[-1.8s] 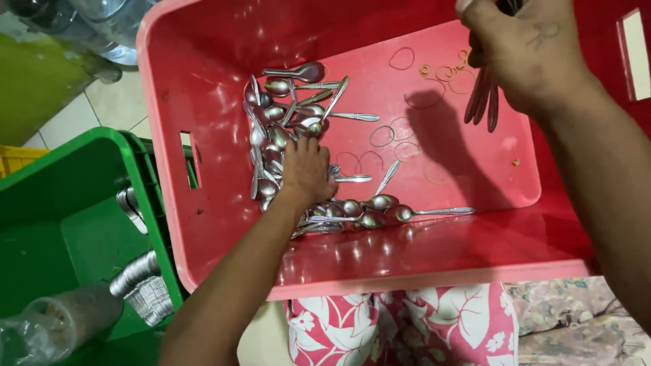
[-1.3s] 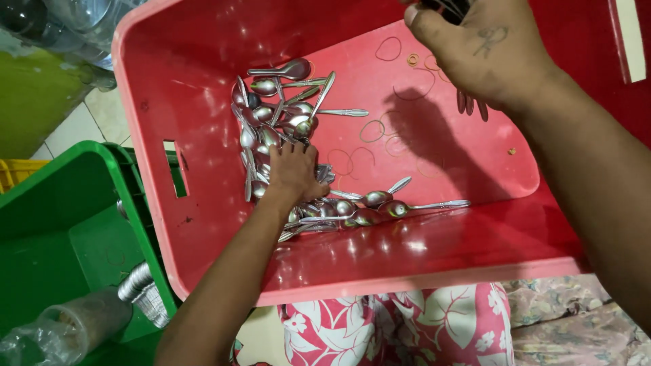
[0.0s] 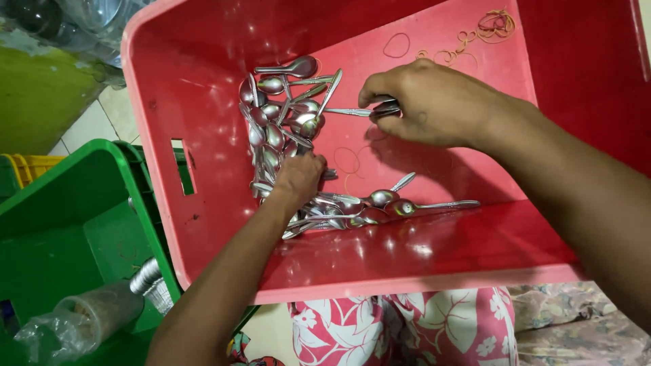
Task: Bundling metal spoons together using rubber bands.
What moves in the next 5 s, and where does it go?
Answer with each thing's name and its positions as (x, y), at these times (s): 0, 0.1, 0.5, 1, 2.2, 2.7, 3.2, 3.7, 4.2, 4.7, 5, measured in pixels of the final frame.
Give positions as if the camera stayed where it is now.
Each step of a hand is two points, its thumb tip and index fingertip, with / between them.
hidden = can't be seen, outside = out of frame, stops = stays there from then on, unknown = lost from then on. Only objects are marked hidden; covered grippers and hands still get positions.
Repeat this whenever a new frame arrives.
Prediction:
nested stack of metal spoons: (387, 108) (389, 105) (390, 103) (383, 98) (377, 109) (420, 92) (419, 142) (384, 207) (410, 165) (406, 156) (410, 170)
loose bunch of metal spoons: (321, 174) (322, 175) (322, 181) (313, 163) (274, 39) (416, 30) (374, 86) (299, 164) (318, 167) (326, 172) (328, 173)
left hand: (310, 174)/(310, 165) (314, 177)/(311, 166) (332, 191)/(314, 173) (326, 152)/(315, 151) (189, 62)/(225, 68) (335, 70)/(356, 86) (343, 154)/(338, 114) (301, 121)/(334, 100) (322, 140)/(348, 151) (341, 151)/(349, 137) (345, 153)/(350, 139)
right hand: (387, 122)/(372, 105) (384, 123)/(375, 102) (387, 122)/(379, 96) (385, 115)/(372, 96) (357, 92)/(355, 22) (402, 18)/(391, 4) (343, 114)/(358, 101) (331, 197)/(333, 170) (406, 136)/(391, 86) (382, 140)/(370, 110) (399, 135)/(394, 105)

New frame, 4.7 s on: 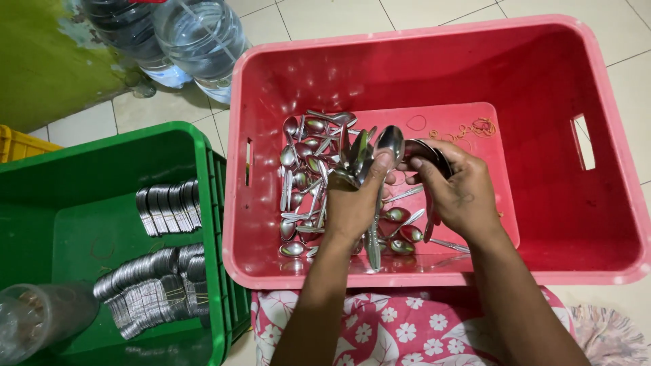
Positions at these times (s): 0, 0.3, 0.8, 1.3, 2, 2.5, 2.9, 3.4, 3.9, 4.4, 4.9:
nested stack of metal spoons: (429, 175) (432, 184) (450, 165) (444, 188) (438, 180) (481, 164) (429, 189) (436, 185) (471, 164) (469, 175) (471, 174)
loose bunch of metal spoons: (366, 178) (368, 179) (382, 186) (380, 189) (384, 195) (377, 190) (363, 178) (381, 187) (364, 183) (376, 186) (347, 172)
left hand: (388, 160)/(386, 158) (390, 162)/(386, 160) (401, 166)/(405, 162) (402, 168)/(402, 176) (407, 188)/(420, 183) (399, 176)/(417, 180) (394, 165)/(395, 141) (405, 192)/(409, 185) (395, 185)/(417, 177) (397, 186)/(391, 206) (371, 163)/(371, 170)
right hand: (415, 161)/(411, 140) (429, 158)/(429, 138) (471, 124)/(466, 118) (427, 161)/(433, 148) (409, 179)/(417, 167) (512, 122)/(526, 100) (399, 184)/(411, 176) (416, 180)/(418, 158) (494, 136)/(505, 112) (422, 181)/(458, 150) (503, 130)/(519, 100)

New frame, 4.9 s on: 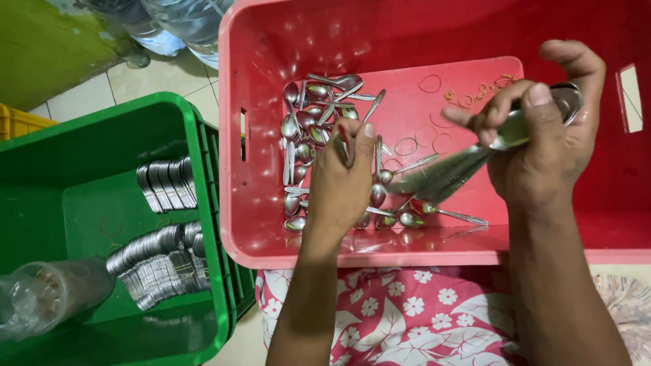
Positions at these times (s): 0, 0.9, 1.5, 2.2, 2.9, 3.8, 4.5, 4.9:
nested stack of metal spoons: (488, 144) (557, 122) (558, 121) (541, 132) (498, 124) (520, 120) (552, 123) (511, 135)
metal spoon: (446, 212) (446, 212) (446, 212) (446, 212) (446, 212) (446, 212) (415, 212) (446, 134)
metal spoon: (405, 169) (405, 169) (405, 169) (401, 162) (397, 155) hidden hidden hidden
metal spoon: hidden (387, 185) (387, 185) (387, 185) (387, 185) (408, 134) hidden hidden
left hand: (373, 135)/(374, 143) (370, 180)/(380, 170) (354, 166)/(362, 158) (517, 150)/(507, 158) (410, 139)/(407, 151) (405, 148)/(401, 153) (400, 207)/(383, 205) (431, 132)/(425, 127)
right hand: (530, 90)/(552, 51) (613, 75)/(643, 38) (578, 69)/(606, 44) (529, 123)/(547, 85) (460, 141)/(475, 110) (480, 109)/(504, 86) (577, 79)/(602, 54) (460, 148)/(488, 120)

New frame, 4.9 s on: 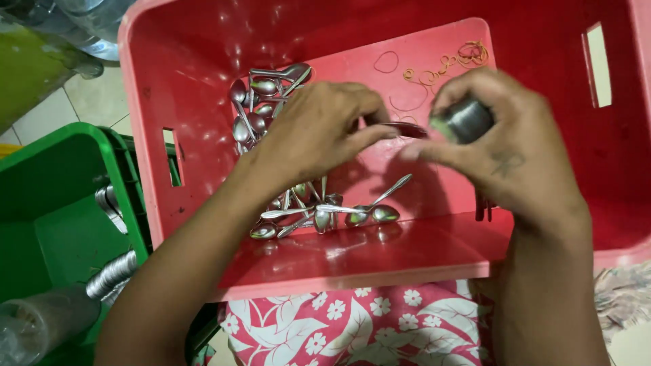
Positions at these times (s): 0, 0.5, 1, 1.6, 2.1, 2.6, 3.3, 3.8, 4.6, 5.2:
nested stack of metal spoons: (470, 137) (487, 139) (477, 138) (482, 135) (443, 154) (482, 161) (477, 141) (496, 139) (490, 135) (438, 159)
metal spoon: (363, 210) (377, 213) (408, 155) hidden hidden hidden hidden hidden hidden hidden
metal spoon: (376, 202) (376, 202) (376, 202) (352, 216) (401, 151) hidden hidden hidden hidden hidden
small bunch of metal spoons: hidden hidden hidden hidden hidden hidden hidden hidden (336, 196) (391, 198)
left hand: (382, 135)/(374, 129) (383, 211)/(394, 199) (396, 119)/(399, 108) (346, 216)/(340, 213) (394, 158)/(388, 141) (333, 195)/(340, 185) (380, 148)/(377, 151) (368, 120)/(378, 157) (336, 188)/(333, 189) (402, 162)/(380, 150)
right hand: (411, 158)/(441, 121) (460, 126)/(461, 93) (419, 156)/(450, 110) (480, 118)/(487, 86) (400, 181)/(416, 138) (475, 154)/(469, 76) (443, 112)/(483, 70) (496, 88)/(528, 41) (470, 96)/(497, 56) (408, 183)/(417, 135)

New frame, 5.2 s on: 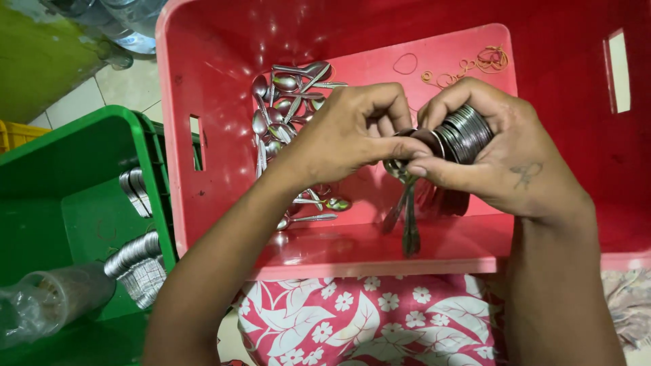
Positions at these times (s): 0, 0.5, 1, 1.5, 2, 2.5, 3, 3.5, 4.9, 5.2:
nested stack of metal spoons: (455, 153) (486, 139) (470, 148) (464, 158) (481, 148) (413, 161) (444, 151) (458, 145) (487, 141) (469, 176)
small bunch of metal spoons: (407, 188) (394, 163) (407, 163) (448, 188) hidden hidden hidden hidden hidden hidden
metal spoon: (341, 126) (341, 126) (341, 126) (341, 126) (346, 138) (380, 154) hidden hidden hidden hidden
metal spoon: (330, 202) (330, 202) (330, 202) (330, 202) (330, 202) (330, 202) (327, 205) (364, 167) hidden hidden
metal spoon: hidden hidden hidden hidden hidden hidden hidden hidden (406, 164) (448, 186)
left hand: (420, 154)/(399, 142) (393, 116)/(375, 109) (440, 108)/(400, 104) (449, 64)/(465, 53) (338, 144)/(330, 143) (377, 130)/(403, 111) (335, 200)/(335, 195) (363, 170)/(360, 175) (385, 122)/(388, 118) (445, 129)/(427, 109)
right hand: (424, 176)/(435, 129) (478, 116)/(492, 78) (469, 136)/(486, 93) (458, 151)/(483, 92) (451, 147)/(475, 96) (402, 170)/(393, 139) (427, 157)/(419, 119) (425, 147)/(429, 96) (453, 147)/(484, 98) (477, 156)/(480, 116)

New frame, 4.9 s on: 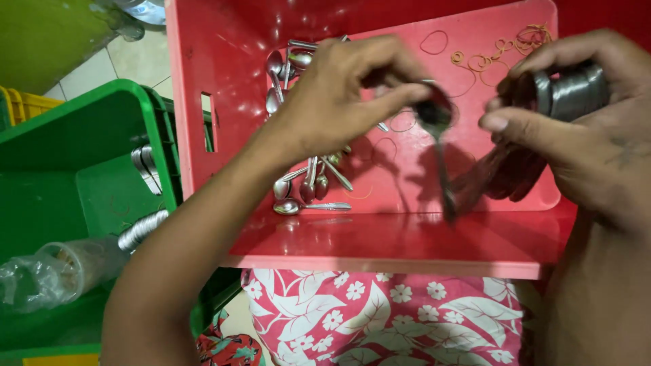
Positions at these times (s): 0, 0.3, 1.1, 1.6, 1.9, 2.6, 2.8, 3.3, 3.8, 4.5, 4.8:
nested stack of metal spoons: (534, 122) (511, 162) (507, 134) (482, 191) (492, 159) (477, 163) (478, 162) (468, 174) (446, 189) (475, 157) (430, 166)
metal spoon: (439, 147) (491, 173) hidden hidden hidden hidden hidden hidden hidden hidden hidden
metal spoon: hidden hidden (423, 159) (451, 188) hidden hidden hidden hidden hidden hidden hidden
left hand: (418, 98)/(423, 93) (499, 106)/(476, 82) (412, 110)/(413, 95) (462, 175)/(469, 96) (438, 215)/(437, 191) (422, 212)/(416, 197) (415, 186)/(426, 191) (422, 212)/(420, 189) (418, 204)/(411, 198) (450, 217)/(451, 209) (391, 204)/(379, 215)
right hand: (492, 129)/(536, 71) (524, 139)/(531, 92) (475, 141)/(508, 81) (503, 161)/(522, 94) (521, 92)/(550, 62) (490, 86)/(507, 62) (499, 82)/(517, 56) (458, 116)/(473, 84) (424, 139)/(436, 109) (484, 105)/(516, 80) (436, 166)/(457, 67)

